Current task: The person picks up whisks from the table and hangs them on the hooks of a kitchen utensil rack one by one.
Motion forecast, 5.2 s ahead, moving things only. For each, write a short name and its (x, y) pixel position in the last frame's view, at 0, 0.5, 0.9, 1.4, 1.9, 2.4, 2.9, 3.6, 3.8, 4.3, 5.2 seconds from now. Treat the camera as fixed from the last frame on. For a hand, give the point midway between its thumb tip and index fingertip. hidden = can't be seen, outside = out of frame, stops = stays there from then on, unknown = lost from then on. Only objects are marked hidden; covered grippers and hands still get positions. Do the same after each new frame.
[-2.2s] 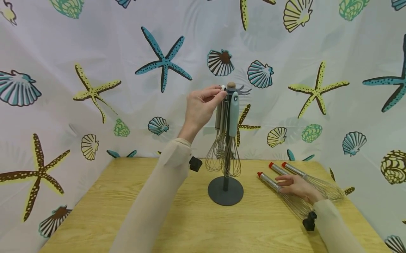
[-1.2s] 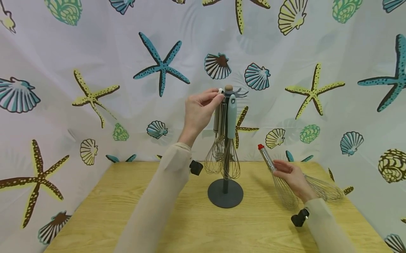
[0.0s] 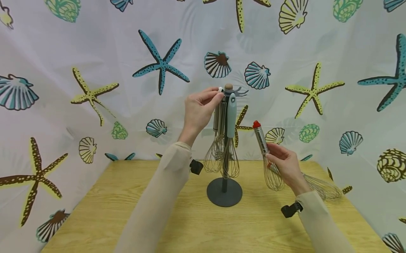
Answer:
steel whisk with red cap: (266, 155) (264, 150) (262, 145) (260, 139) (258, 135) (255, 133) (252, 133) (249, 133) (247, 133) (243, 133) (242, 132)
right hand: (249, 146) (248, 140) (247, 137) (246, 131) (243, 128) (240, 126) (237, 127) (234, 128) (233, 128) (230, 128) (228, 127)

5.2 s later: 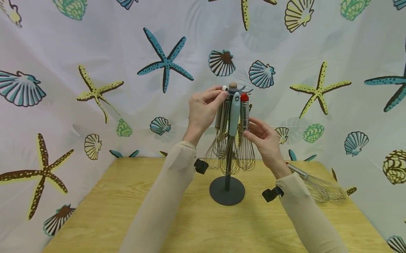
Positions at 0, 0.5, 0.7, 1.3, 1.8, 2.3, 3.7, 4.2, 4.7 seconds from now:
right hand: (231, 126) (234, 125) (234, 125) (232, 126) (232, 127) (236, 128) (254, 151) (258, 158) (261, 163)

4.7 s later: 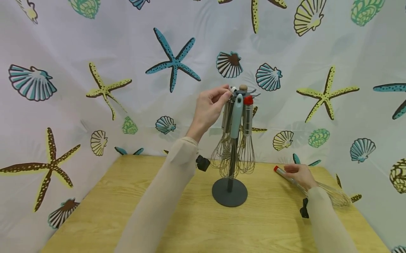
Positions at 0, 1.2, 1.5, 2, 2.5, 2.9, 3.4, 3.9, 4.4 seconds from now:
steel whisk with red cap: (299, 184) (295, 188) (295, 188) (295, 188) (295, 189) (291, 187) (286, 180) (282, 172) (278, 163)
right hand: (265, 166) (261, 175) (260, 176) (260, 177) (260, 179) (258, 175) (258, 165) (257, 153) (256, 144)

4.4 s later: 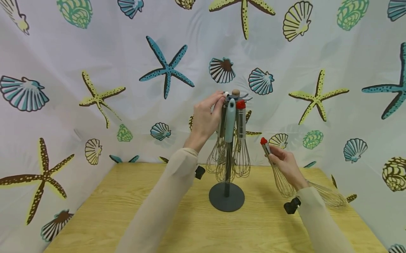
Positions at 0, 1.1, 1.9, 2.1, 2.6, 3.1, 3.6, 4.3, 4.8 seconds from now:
steel whisk with red cap: (273, 165) (264, 146) (262, 133) (264, 132) (264, 130) (261, 132) (255, 132) (248, 133) (245, 133)
right hand: (251, 147) (248, 126) (245, 115) (245, 114) (243, 113) (239, 113) (236, 114) (234, 115) (232, 116)

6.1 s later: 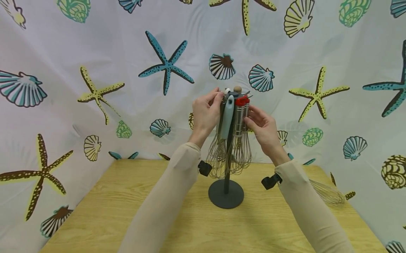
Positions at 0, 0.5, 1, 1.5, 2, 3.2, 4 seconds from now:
steel whisk with red cap: (313, 183) (313, 183) (313, 183) (313, 183) (313, 183) (313, 183) (299, 188)
right hand: (232, 114) (234, 114) (242, 126) (256, 136) (261, 150) (281, 169) (272, 174)

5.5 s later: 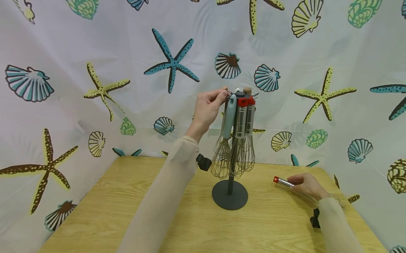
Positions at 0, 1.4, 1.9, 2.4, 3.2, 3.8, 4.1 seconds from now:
steel whisk with red cap: (304, 190) (291, 171) (283, 159) (276, 147) (275, 137) (271, 130) (270, 128)
right hand: (269, 178) (263, 155) (259, 142) (257, 130) (257, 120) (255, 115) (254, 112)

